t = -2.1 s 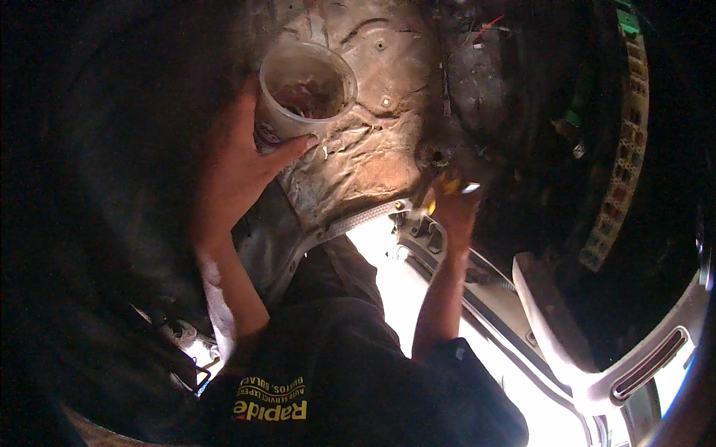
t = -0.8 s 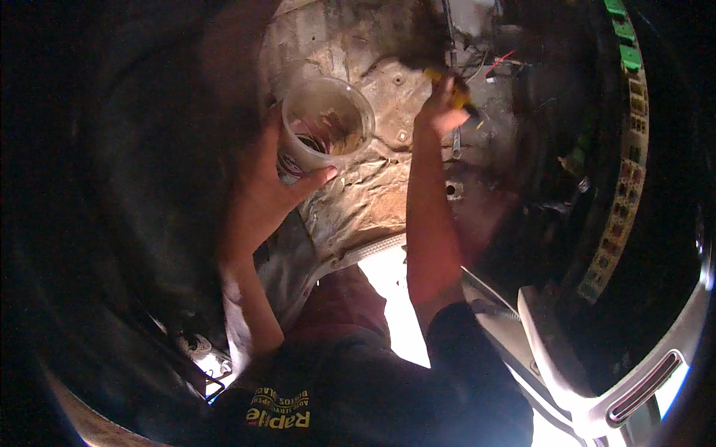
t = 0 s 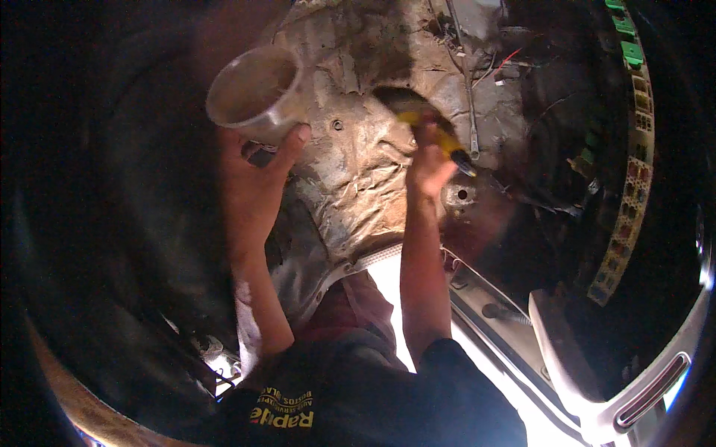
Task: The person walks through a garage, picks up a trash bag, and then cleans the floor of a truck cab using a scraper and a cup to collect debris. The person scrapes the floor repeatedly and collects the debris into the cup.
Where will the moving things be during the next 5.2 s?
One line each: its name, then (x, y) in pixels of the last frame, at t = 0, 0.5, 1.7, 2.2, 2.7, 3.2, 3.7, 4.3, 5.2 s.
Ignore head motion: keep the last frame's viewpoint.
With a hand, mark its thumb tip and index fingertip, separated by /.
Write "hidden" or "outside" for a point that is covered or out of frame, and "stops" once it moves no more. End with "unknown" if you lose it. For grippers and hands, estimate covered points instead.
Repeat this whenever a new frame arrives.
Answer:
clear plastic cup: (258, 97) (271, 102) (294, 110) (282, 112) (295, 101) (305, 101) (310, 115) (307, 124) (317, 119)
yellow-handled brush: (425, 126) (455, 98) (474, 68) (438, 166) (480, 243) (529, 145) (473, 60) (531, 75) (543, 177)
long metal rod: (468, 89) (468, 89) hidden (438, 65) (530, 176) (529, 149) (525, 121) stops
bundle of black and red wires: (479, 56) (479, 56) (479, 56) (479, 56) (479, 56) (479, 56) (476, 28) (520, 27) hidden
left hand: (310, 134)/(257, 104) (312, 140)/(267, 107) (324, 151)/(270, 108) (314, 147)/(263, 108) (328, 150)/(279, 106) (332, 151)/(290, 105) (333, 159)/(283, 106) (324, 166)/(274, 113) (338, 164)/(296, 110)
right hand: (438, 108)/(446, 104) (452, 94)/(459, 88) (461, 71)/(477, 74) (429, 158)/(447, 151) (474, 231)/(484, 231) (519, 144)/(535, 143) (456, 60)/(482, 59) (508, 70)/(535, 76) (551, 155)/(565, 169)

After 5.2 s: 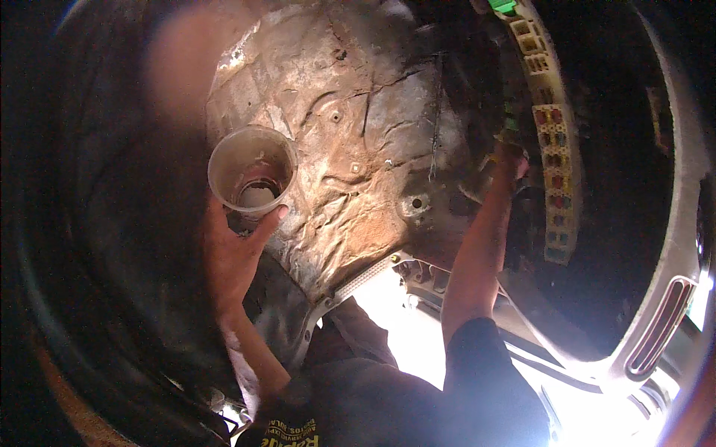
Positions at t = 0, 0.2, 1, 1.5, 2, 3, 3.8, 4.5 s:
clear plastic cup: (253, 175) (255, 176) (280, 188) (287, 187) (286, 189) stops
yellow-handled brush: (496, 160) (494, 153) (436, 132) (367, 129) (400, 96) hidden (470, 84) (463, 94)
bundle of black and red wires: hidden hidden (434, 97) (383, 89) (402, 74) (469, 89) (466, 55) (452, 50)
left hand: (280, 211)/(234, 172) (281, 212)/(235, 173) (288, 221)/(255, 172) (293, 222)/(263, 172) (289, 224)/(257, 174) (294, 223)/(265, 170) (293, 231)/(266, 172) (296, 230)/(266, 172)
right hand: (496, 136)/(515, 144) (495, 126)/(513, 133) (415, 138)/(440, 129) (360, 133)/(377, 127) (401, 105)/(412, 101) (479, 89)/(492, 94) (473, 60)/(493, 62) (487, 48)/(478, 55)

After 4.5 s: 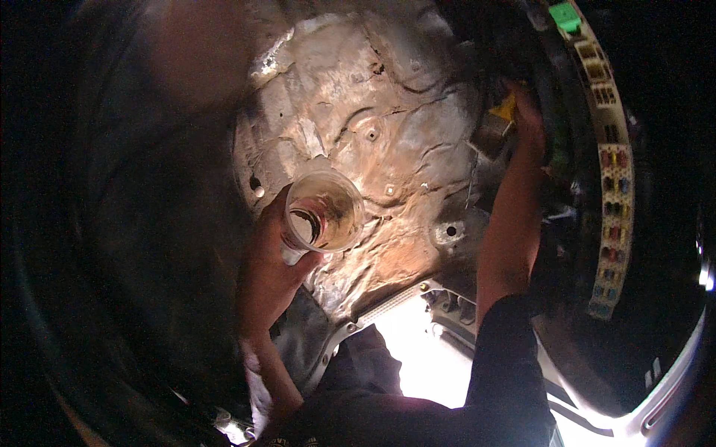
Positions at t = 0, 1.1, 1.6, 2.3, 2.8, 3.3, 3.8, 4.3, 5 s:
clear plastic cup: (321, 215) (318, 180) hidden hidden hidden hidden hidden hidden hidden
left hand: (323, 254)/(295, 190) (338, 204)/(314, 145) (492, 349)/(510, 264) (500, 405)/(531, 344) (492, 419)/(523, 363) (491, 425)/(524, 372) (473, 444)/(519, 409) (491, 405)/(504, 353) (353, 102)/(331, 60)
right hand: (527, 67)/(517, 75) (448, 234)/(454, 217) (441, 301)/(443, 290) (455, 324)/(455, 312) (487, 347)/(474, 321) (509, 350)/(473, 316) (482, 320)/(476, 305) (461, 303)/(456, 282) (401, 293)/(412, 274)

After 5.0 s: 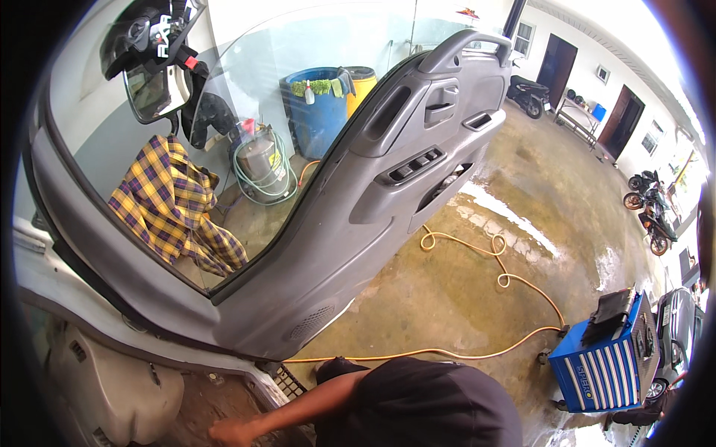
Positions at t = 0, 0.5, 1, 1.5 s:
bundle of black and red wires: hidden hidden (159, 389) (142, 370)
right hand: (226, 443)/(218, 435) (243, 439)/(235, 434) (177, 399)/(165, 393) (163, 384)/(158, 380)

